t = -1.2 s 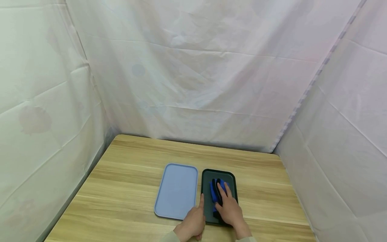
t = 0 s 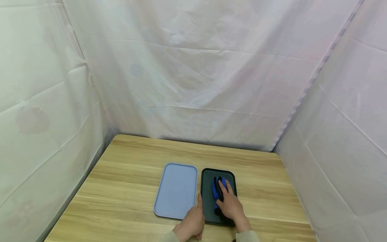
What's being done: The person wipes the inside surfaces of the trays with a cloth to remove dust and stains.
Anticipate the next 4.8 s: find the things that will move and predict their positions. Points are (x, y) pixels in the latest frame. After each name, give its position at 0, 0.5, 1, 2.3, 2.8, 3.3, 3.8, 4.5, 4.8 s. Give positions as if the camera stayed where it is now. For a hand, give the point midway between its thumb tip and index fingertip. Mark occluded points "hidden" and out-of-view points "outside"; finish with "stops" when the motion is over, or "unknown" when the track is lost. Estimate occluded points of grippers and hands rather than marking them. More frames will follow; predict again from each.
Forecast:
blue and black cloth: (220, 192) (220, 189) (220, 187) (216, 182) (213, 183) (212, 183) (212, 184) (211, 186) (211, 188)
right hand: (218, 193) (218, 189) (218, 186) (212, 182) (208, 183) (208, 183) (208, 184) (208, 187) (208, 189)

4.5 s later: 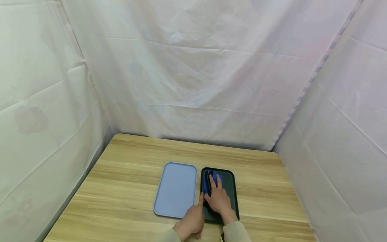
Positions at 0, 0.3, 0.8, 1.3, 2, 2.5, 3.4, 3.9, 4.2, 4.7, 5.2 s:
blue and black cloth: (211, 186) (210, 187) (211, 189) (210, 191) (212, 191) (215, 192) (219, 193) (220, 193) (221, 193) (222, 191) (222, 189)
right hand: (207, 186) (207, 188) (207, 190) (207, 191) (210, 192) (213, 193) (218, 193) (221, 192) (222, 192) (222, 190) (222, 186)

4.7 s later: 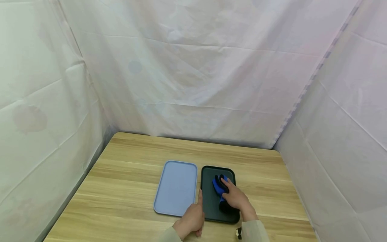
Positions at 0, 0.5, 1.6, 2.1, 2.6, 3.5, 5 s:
blue and black cloth: (223, 190) (222, 187) (220, 182) (219, 181) (215, 181) (214, 181) (212, 186)
right hand: (222, 188) (222, 185) (220, 180) (216, 179) (211, 180) (208, 181) (207, 187)

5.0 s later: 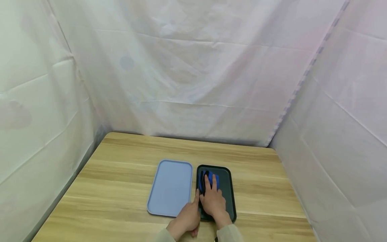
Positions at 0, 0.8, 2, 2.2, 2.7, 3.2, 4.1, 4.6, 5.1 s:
blue and black cloth: (207, 185) (207, 190) (215, 192) (216, 192) (216, 190) (217, 185) (216, 180) (216, 179) (212, 179)
right hand: (203, 186) (205, 191) (214, 191) (215, 191) (215, 189) (216, 184) (214, 178) (212, 178) (207, 177)

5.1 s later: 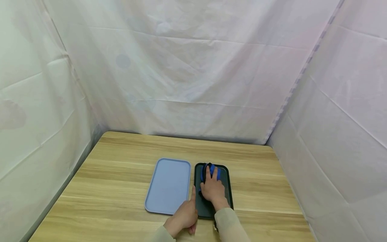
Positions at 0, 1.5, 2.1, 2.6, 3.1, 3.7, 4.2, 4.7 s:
blue and black cloth: (210, 177) (205, 178) (205, 181) (205, 184) (205, 187) (205, 189) (209, 190) (212, 191)
right hand: (205, 176) (200, 179) (201, 183) (201, 187) (201, 190) (204, 192) (208, 193) (213, 192)

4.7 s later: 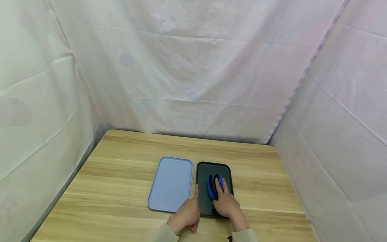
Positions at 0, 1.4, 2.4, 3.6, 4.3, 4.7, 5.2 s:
blue and black cloth: (214, 190) (217, 182) (217, 178) (212, 176) (209, 176) (208, 176) (208, 179)
right hand: (215, 191) (218, 182) (217, 177) (208, 176) (202, 176) (201, 177) (202, 180)

